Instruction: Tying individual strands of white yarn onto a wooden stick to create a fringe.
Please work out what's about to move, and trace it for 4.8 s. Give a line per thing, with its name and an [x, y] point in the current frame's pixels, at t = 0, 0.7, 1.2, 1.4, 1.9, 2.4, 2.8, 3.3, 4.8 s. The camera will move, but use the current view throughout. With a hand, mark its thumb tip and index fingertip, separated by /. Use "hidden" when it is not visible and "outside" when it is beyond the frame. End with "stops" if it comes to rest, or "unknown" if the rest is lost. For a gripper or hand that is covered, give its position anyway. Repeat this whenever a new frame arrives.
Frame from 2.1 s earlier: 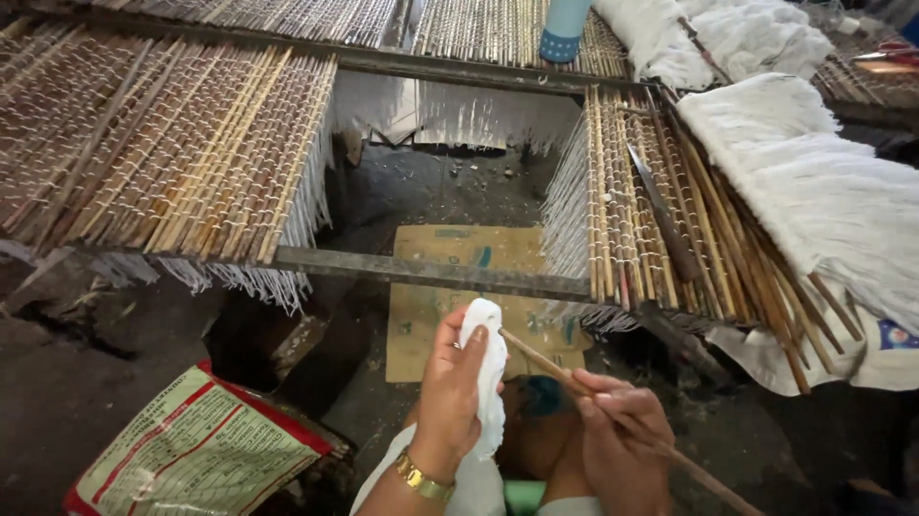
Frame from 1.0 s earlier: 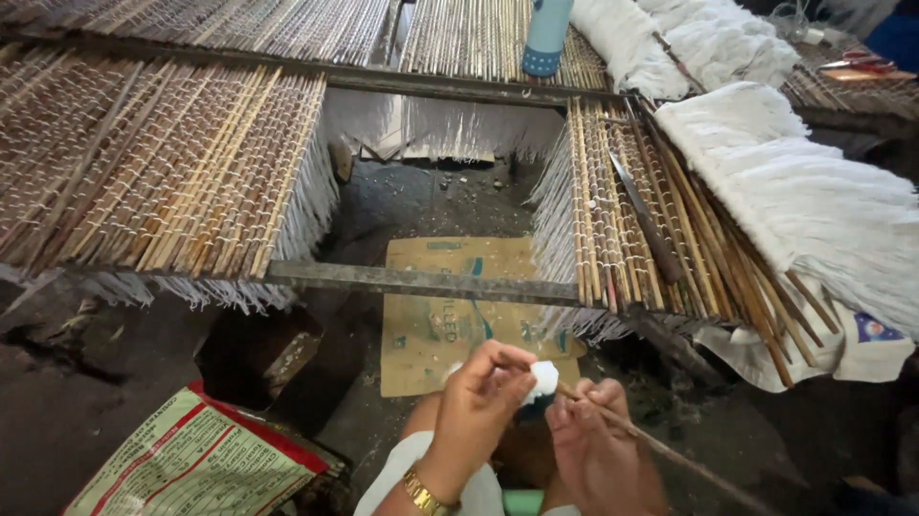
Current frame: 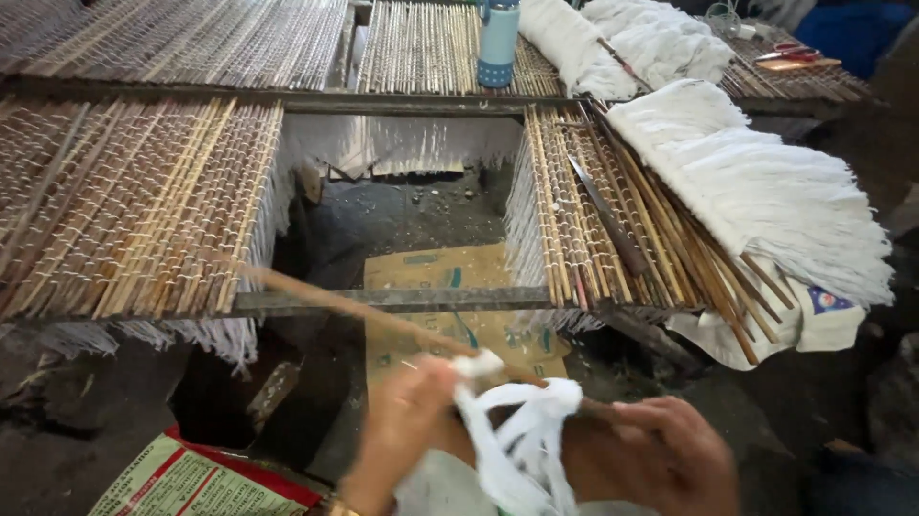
wooden stick: [431, 340] [436, 384] [389, 355] [371, 344] [620, 432] [590, 399] [477, 380] [479, 363] [508, 364]
small bundle of white yarn: [520, 430] [469, 424] [375, 393] [394, 388] [524, 479] [615, 444] [564, 421] [574, 435] [556, 428]
left hand: [449, 371]/[461, 387] [413, 359]/[437, 346] [288, 333]/[325, 313] [388, 349]/[419, 349] [553, 439]/[544, 461] [425, 377]/[441, 363] [567, 412]/[571, 391] [532, 398]/[544, 397] [538, 397]/[543, 396]
right hand: [629, 445]/[618, 417] [588, 463]/[576, 451] unknown

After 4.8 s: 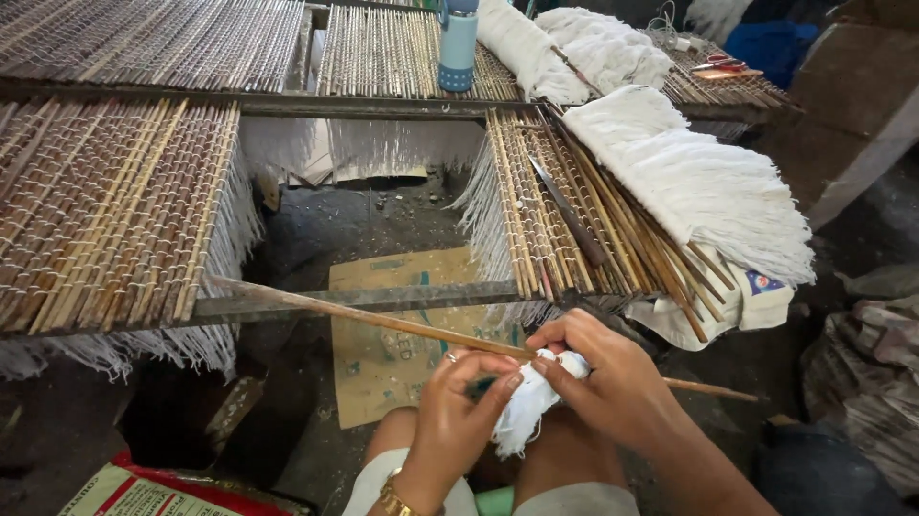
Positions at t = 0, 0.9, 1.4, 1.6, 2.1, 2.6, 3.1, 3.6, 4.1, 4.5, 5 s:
wooden stick: [481, 344] [476, 337] [482, 338] [477, 333] [482, 342] [501, 347] [483, 345] [505, 337] [483, 327] [529, 326] [563, 249]
small bundle of white yarn: [528, 401] [527, 410] [523, 402] [539, 402] [529, 413] [528, 403] [529, 394] [534, 392] [522, 402] [539, 379] [601, 361]
left hand: [511, 373]/[515, 373] [494, 362]/[517, 365] [483, 356]/[491, 361] [515, 376]/[510, 366] [482, 361]/[510, 368] [475, 359]/[483, 370] [485, 359]/[496, 356] [430, 352]/[443, 343] [418, 325]/[433, 350] [332, 314]/[343, 306] [345, 362]/[372, 382]
right hand: [539, 361]/[536, 350] [559, 347]/[545, 352] [544, 364]/[553, 360] [547, 353]/[554, 360] [543, 361]/[561, 365] [538, 360]/[566, 367] [538, 355]/[557, 357] [550, 349]/[552, 341] [538, 346]/[535, 339] [570, 341]/[577, 339] [641, 272]/[643, 262]

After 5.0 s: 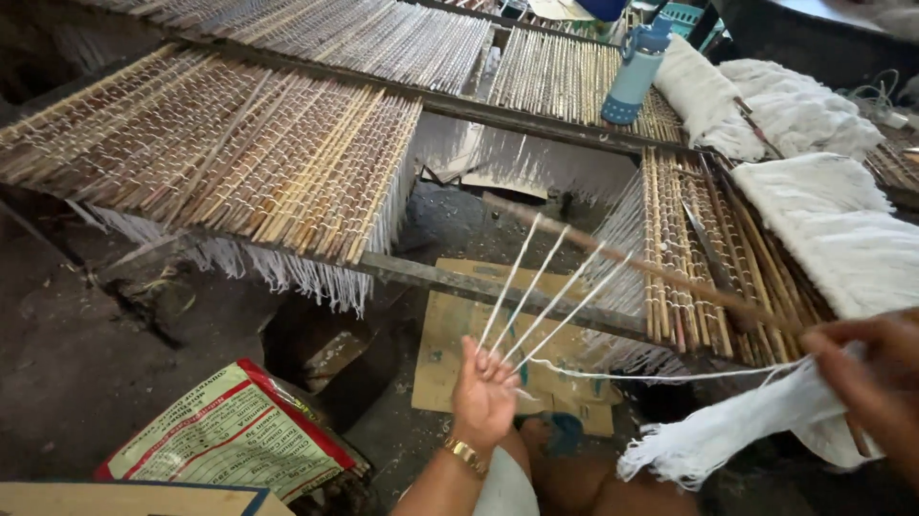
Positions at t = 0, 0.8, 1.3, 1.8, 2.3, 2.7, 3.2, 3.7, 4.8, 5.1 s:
wooden stick: [718, 298] [694, 348] [639, 354] [549, 310] [547, 311] [531, 306] [536, 297] [530, 309] [530, 296] [529, 295]
small bundle of white yarn: [732, 423] [696, 430] [653, 407] [638, 412] [633, 412] [646, 405] [649, 410] [630, 414] [641, 395] [654, 386]
left hand: [463, 341]/[483, 366] [537, 303]/[564, 262] [633, 368]/[643, 364] [642, 393]/[641, 389] [614, 363]/[618, 376] [626, 379]/[643, 380] [637, 390]/[635, 386] [606, 362]/[612, 373] [618, 371]/[624, 375] [640, 379]/[639, 382]
right hand: [811, 344]/[814, 336] [743, 376]/[747, 375] [678, 388]/[672, 371] [689, 371]/[666, 366] [670, 377]/[671, 377] [658, 380]/[671, 385] [681, 368]/[677, 382] [659, 376]/[673, 381] [683, 364]/[657, 357] [685, 362]/[662, 360]

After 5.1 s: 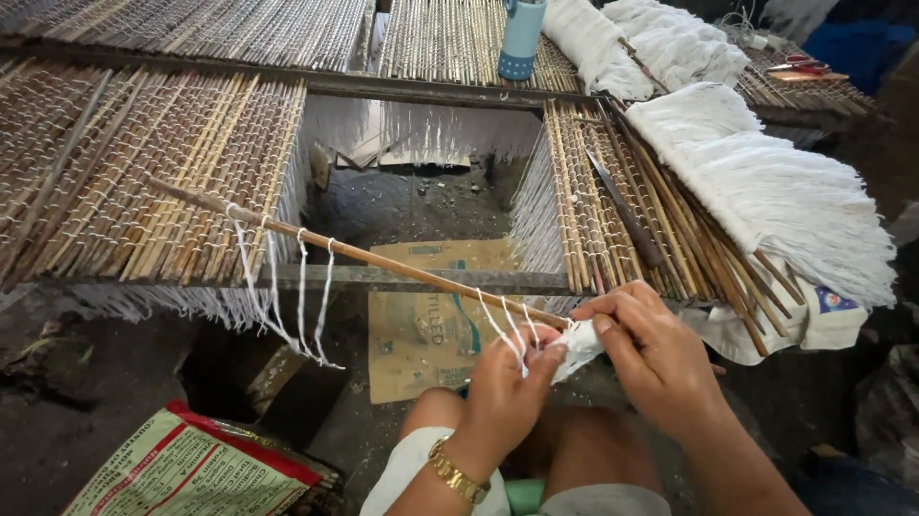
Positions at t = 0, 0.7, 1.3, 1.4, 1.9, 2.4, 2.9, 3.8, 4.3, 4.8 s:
wooden stick: [438, 282] [455, 299] [491, 290] [493, 287] [567, 210] [462, 292] [370, 288] [378, 275] [384, 271] [373, 271]
small bundle of white yarn: [574, 348] [559, 381] [556, 376] [562, 370] [641, 340] [573, 363] [565, 379] [561, 377] [566, 381] [561, 372]
left hand: [559, 346]/[560, 347] [499, 323]/[493, 325] [386, 289]/[402, 280] [378, 288]/[392, 274] [393, 358]/[409, 371] [545, 317]/[566, 315] [552, 348]/[560, 347] [535, 331]/[550, 339] [547, 343]/[563, 338] [542, 336]/[547, 349]
right hand: [598, 319]/[579, 320] [627, 337]/[590, 317] [594, 331]/[597, 323] [597, 329]/[602, 320] [681, 253]/[685, 241] [610, 341]/[594, 329] [600, 339]/[596, 328] [600, 336]/[590, 336] [587, 343]/[594, 334] [590, 335]/[596, 333]

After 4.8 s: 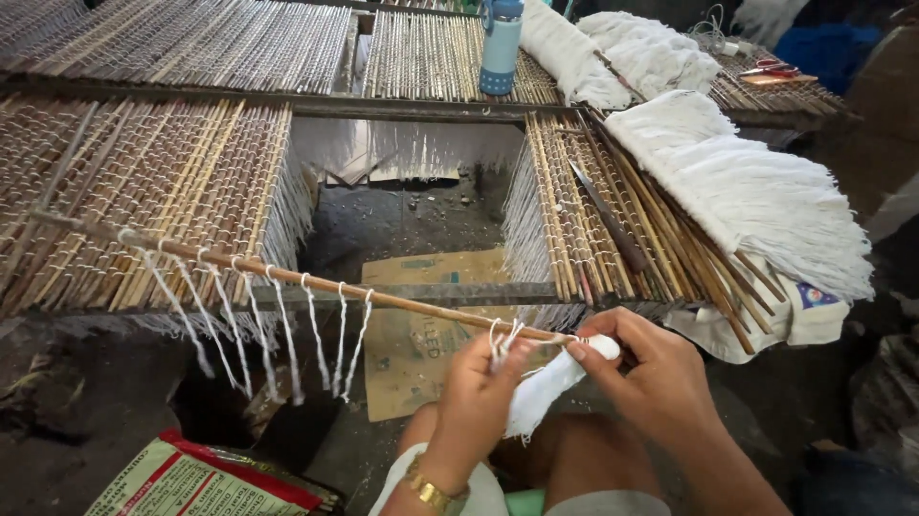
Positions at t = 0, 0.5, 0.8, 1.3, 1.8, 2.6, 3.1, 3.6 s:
wooden stick: [359, 292] [355, 293] [356, 272] [400, 283] [465, 294] [390, 313] [345, 291] [338, 301]
small bundle of white yarn: [550, 383] [554, 379] [550, 387] [547, 355] [587, 362] [570, 388] [573, 425] [570, 406]
left hand: [529, 349]/[535, 360] [475, 335]/[480, 334] [460, 322]/[474, 353] [400, 317]/[418, 309] [412, 388]/[427, 411] [499, 343]/[541, 333] [569, 396]/[567, 388] [564, 391]/[564, 381]
right hand: [576, 345]/[583, 342] [597, 345]/[586, 343] [574, 343]/[573, 341] [588, 333]/[593, 329] [612, 310]/[623, 295] [595, 367]/[586, 357] [599, 374]/[591, 365] [597, 371]/[584, 365]

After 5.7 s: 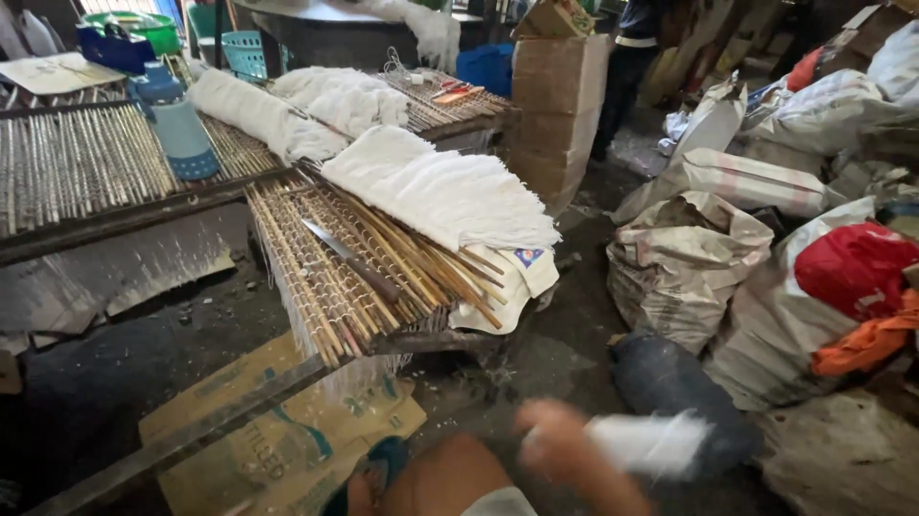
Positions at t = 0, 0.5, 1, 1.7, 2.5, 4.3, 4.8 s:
wooden stick: hidden hidden outside outside [131, 306] outside outside
right hand: [533, 449]/[526, 439] [373, 486]/[366, 471] outside [340, 493]/[283, 487] [453, 283]/[444, 271] unknown

